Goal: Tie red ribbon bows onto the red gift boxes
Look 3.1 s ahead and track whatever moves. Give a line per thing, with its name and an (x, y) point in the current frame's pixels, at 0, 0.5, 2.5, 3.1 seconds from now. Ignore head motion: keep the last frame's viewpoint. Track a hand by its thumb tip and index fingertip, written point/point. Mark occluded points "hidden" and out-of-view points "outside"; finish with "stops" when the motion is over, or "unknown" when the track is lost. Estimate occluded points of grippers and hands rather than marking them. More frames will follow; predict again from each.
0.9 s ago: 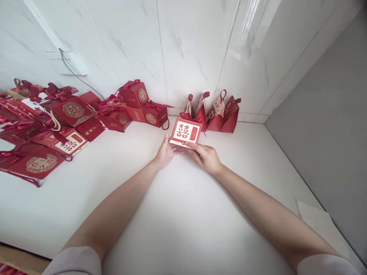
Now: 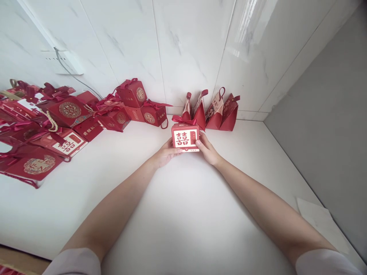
red gift box with white double-happiness label and bow: (185, 137) (186, 136) (180, 164) (187, 170)
left hand: (183, 151)/(183, 137) (181, 145)/(183, 137) (163, 131)/(166, 135) (200, 180)/(193, 136)
right hand: (196, 141)/(194, 131) (196, 140)/(194, 131) (213, 130)/(204, 148) (209, 131)/(202, 143)

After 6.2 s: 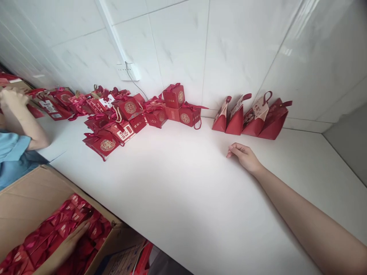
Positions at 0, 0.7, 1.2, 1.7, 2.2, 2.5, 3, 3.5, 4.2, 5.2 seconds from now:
red gift box with gold emblem, bow and cord handle: (190, 115) (190, 115) (192, 111) (199, 132) (213, 169) (213, 172) (211, 164) (205, 170) (208, 175) (209, 177)
right hand: (229, 146)/(230, 153) (228, 145)/(230, 153) (226, 142)/(228, 150) (226, 141)/(228, 150) (236, 140)/(234, 147) (239, 139)/(236, 143) (198, 187)/(194, 188) (202, 197)/(202, 202) (220, 148)/(214, 157) (219, 167)/(214, 167)

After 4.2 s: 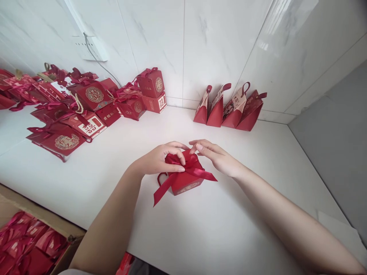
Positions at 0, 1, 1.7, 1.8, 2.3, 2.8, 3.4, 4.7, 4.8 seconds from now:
red gift box with gold emblem, bow and cord handle: (185, 173) (185, 176) (187, 172) (188, 171) (188, 179) (187, 179) (188, 180) (192, 180) (192, 181)
left hand: (184, 169)/(184, 168) (185, 168)/(184, 166) (180, 170)/(169, 169) (180, 172)/(171, 174) (165, 179)/(174, 182) (168, 184)/(178, 186) (170, 178)/(165, 190) (183, 192)/(180, 208) (180, 189)/(180, 207)
right hand: (197, 145)/(191, 154) (195, 166)/(190, 166) (198, 162)/(199, 166) (199, 161)/(201, 166) (218, 173)/(209, 184) (216, 169)/(209, 182) (208, 165)/(205, 167) (202, 159)/(214, 171) (202, 160)/(215, 170)

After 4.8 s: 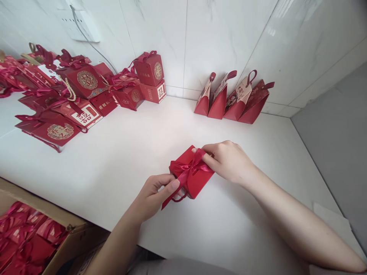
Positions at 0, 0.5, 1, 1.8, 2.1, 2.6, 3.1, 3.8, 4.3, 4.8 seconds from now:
red gift box with gold emblem, bow and cord handle: (192, 173) (193, 172) (189, 175) (189, 176) (188, 177) (186, 177) (185, 178) (188, 180) (186, 184) (183, 184)
left hand: (179, 181)/(179, 199) (184, 185)/(182, 203) (166, 170)/(161, 189) (175, 166)/(174, 168) (174, 170)/(170, 172) (173, 166)/(163, 179) (173, 168)/(163, 177) (174, 177)/(169, 184) (175, 182)/(174, 183) (175, 168)/(161, 183)
right hand: (202, 152)/(215, 162) (202, 150)/(213, 164) (202, 159)/(205, 168) (212, 171)/(230, 180) (210, 178)/(228, 189) (210, 173)/(222, 183) (213, 179)/(221, 184) (212, 186)/(220, 193) (213, 185)/(219, 195) (213, 186)/(219, 197)

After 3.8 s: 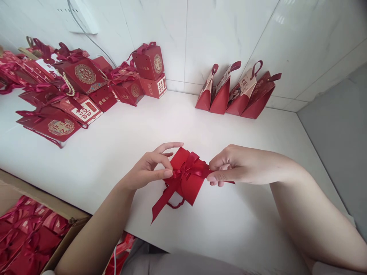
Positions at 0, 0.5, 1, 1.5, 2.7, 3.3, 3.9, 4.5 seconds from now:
red gift box with gold emblem, bow and cord handle: (187, 176) (186, 180) (182, 180) (183, 179) (181, 180) (181, 180) (179, 172) (180, 171)
left hand: (173, 173)/(168, 179) (174, 178)/(173, 179) (174, 163)/(160, 178) (172, 165)/(164, 177) (173, 163)/(169, 178) (171, 168)/(163, 178) (176, 168)/(163, 169) (178, 180)/(165, 170)
right hand: (212, 182)/(220, 189) (213, 181)/(219, 191) (213, 182)/(219, 193) (213, 176)/(219, 180) (206, 200)/(201, 211) (187, 163)/(186, 168) (189, 164)/(199, 171) (190, 159)/(202, 170)

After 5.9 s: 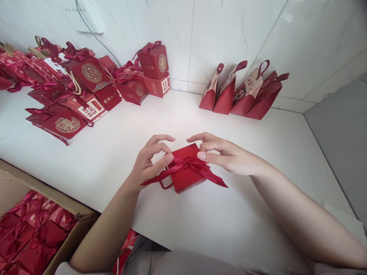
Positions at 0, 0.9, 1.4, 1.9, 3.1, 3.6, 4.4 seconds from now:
left hand: (171, 154)/(172, 161) (188, 182)/(196, 171) (177, 184)/(189, 188) (177, 179)/(168, 196) (168, 184)/(176, 171) (161, 174)/(171, 165) (169, 174)/(167, 188)
right hand: (199, 154)/(206, 168) (197, 141)/(194, 156) (202, 140)/(201, 154) (201, 155)/(208, 159) stops

